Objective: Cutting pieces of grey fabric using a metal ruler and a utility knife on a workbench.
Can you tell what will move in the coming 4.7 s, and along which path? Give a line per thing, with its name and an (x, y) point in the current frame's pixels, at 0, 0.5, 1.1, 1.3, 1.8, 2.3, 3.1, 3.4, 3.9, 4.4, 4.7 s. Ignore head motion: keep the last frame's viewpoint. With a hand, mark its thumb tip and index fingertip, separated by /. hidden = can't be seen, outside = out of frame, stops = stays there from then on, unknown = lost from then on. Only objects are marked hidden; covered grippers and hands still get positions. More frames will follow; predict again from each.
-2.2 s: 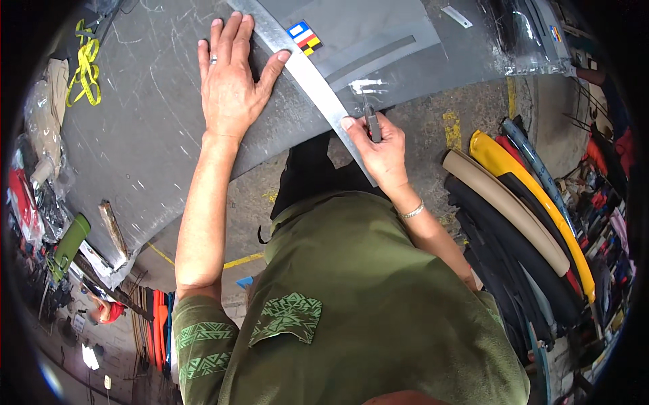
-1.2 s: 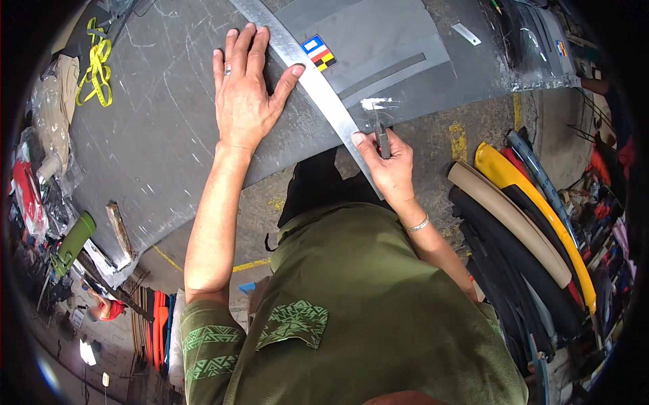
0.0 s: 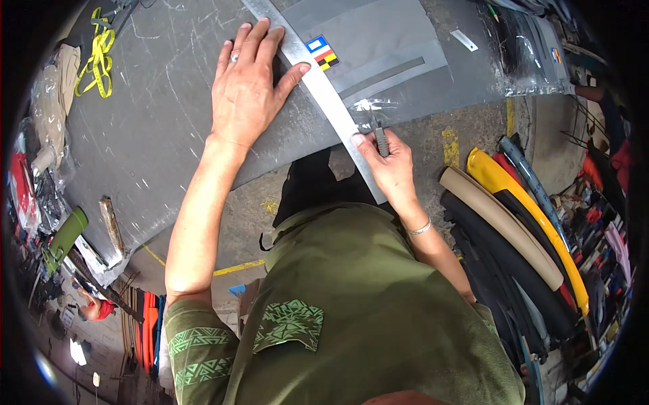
utility knife: (380, 139) (363, 76) (303, 40) (304, 41) (302, 41) (296, 41) (347, 49) outside outside outside outside
right hand: (360, 140)/(368, 141) (373, 100)/(378, 62) (331, 64)/(319, 28) (333, 65)/(318, 29) (333, 67)/(316, 30) (330, 66)/(311, 28) (331, 44)/(342, 16) outside outside outside outside

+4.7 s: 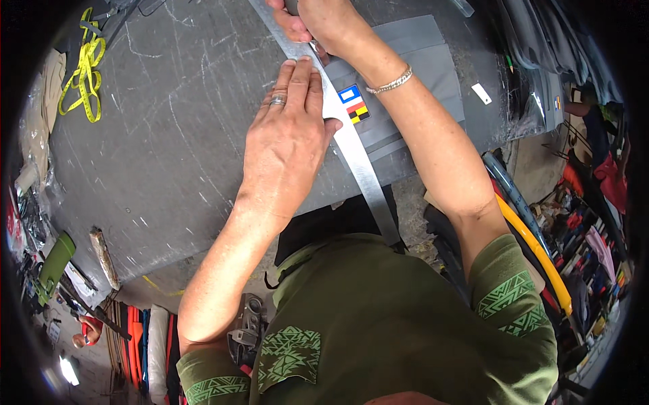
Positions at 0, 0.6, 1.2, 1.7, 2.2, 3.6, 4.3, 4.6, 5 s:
long metal ruler: (325, 93) (325, 93) hidden hidden (345, 101) (247, 121) stops
utility knife: (295, 10) (296, 15) (304, 30) (310, 42) (368, 13) (477, 87) stops
grey fabric panel with flag patch: (422, 73) (422, 73) (422, 73) (422, 73) (422, 73) (406, 143) (400, 151) (389, 144) (308, 118)
thin trimmed strip: hidden hidden hidden hidden hidden (329, 57) (379, 50) (362, 59) (243, 50)
right hand: outside outside outside outside outside (404, 115)/(406, 85) (416, 117)/(422, 104) (412, 103)/(414, 92) (542, 79)/(532, 70)

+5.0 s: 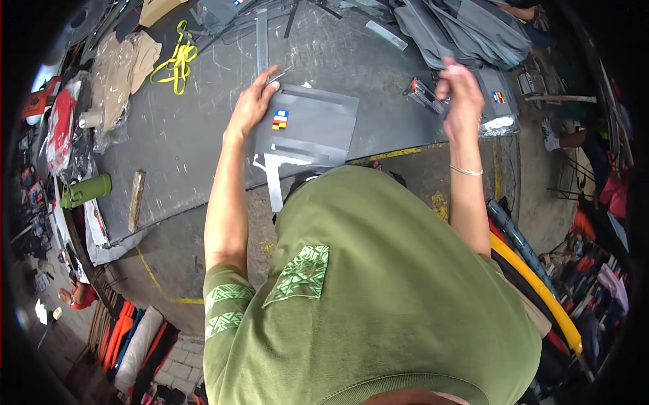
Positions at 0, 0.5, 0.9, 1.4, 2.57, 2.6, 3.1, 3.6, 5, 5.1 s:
long metal ruler: (262, 69) (262, 69) (262, 69) (262, 69) (265, 102) (264, 102) (256, 103) (255, 91) stops
utility knife: (424, 98) (424, 98) (424, 98) (424, 98) (424, 98) (424, 98) (424, 98) (428, 111) (365, 110) (364, 109)
grey fabric panel with flag patch: (312, 125) (315, 124) (326, 120) (331, 130) (320, 133) (320, 133) (325, 132) (331, 133) (337, 132) (337, 132)
left hand: (277, 84)/(271, 69) (287, 113)/(262, 96) (300, 94)/(293, 84) (335, 106)/(344, 87) (271, 196)/(275, 197) (269, 196)/(273, 197) (260, 184)/(255, 184) (344, 119)/(344, 91) (350, 90)/(347, 78) (350, 90)/(347, 78)
right hand: (450, 69)/(442, 66) (342, 88)/(344, 76) (350, 97)/(359, 79) (359, 88)/(362, 77) (348, 118)/(345, 112) (346, 122)/(342, 116) (430, 110)/(442, 95) (424, 116)/(428, 108) (375, 129)/(369, 104) (375, 129)/(368, 104)

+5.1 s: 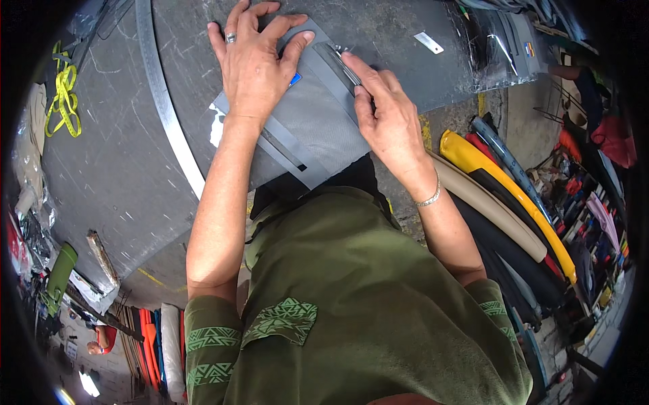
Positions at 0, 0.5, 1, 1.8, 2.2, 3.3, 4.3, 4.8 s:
utility knife: (348, 71) (348, 71) (346, 70) (347, 71) (348, 71) (377, 81) (349, 86) (345, 83)
grey fabric panel with flag patch: (307, 109) (307, 109) (307, 109) (307, 109) (307, 109) (336, 102) (380, 85) (380, 85)
right hand: (364, 94)/(351, 58) (365, 95)/(350, 58) (362, 97)/(347, 57) (364, 95)/(350, 56) (363, 95)/(349, 57) (374, 104)/(382, 66) (353, 105)/(354, 68) (349, 107)/(350, 69)

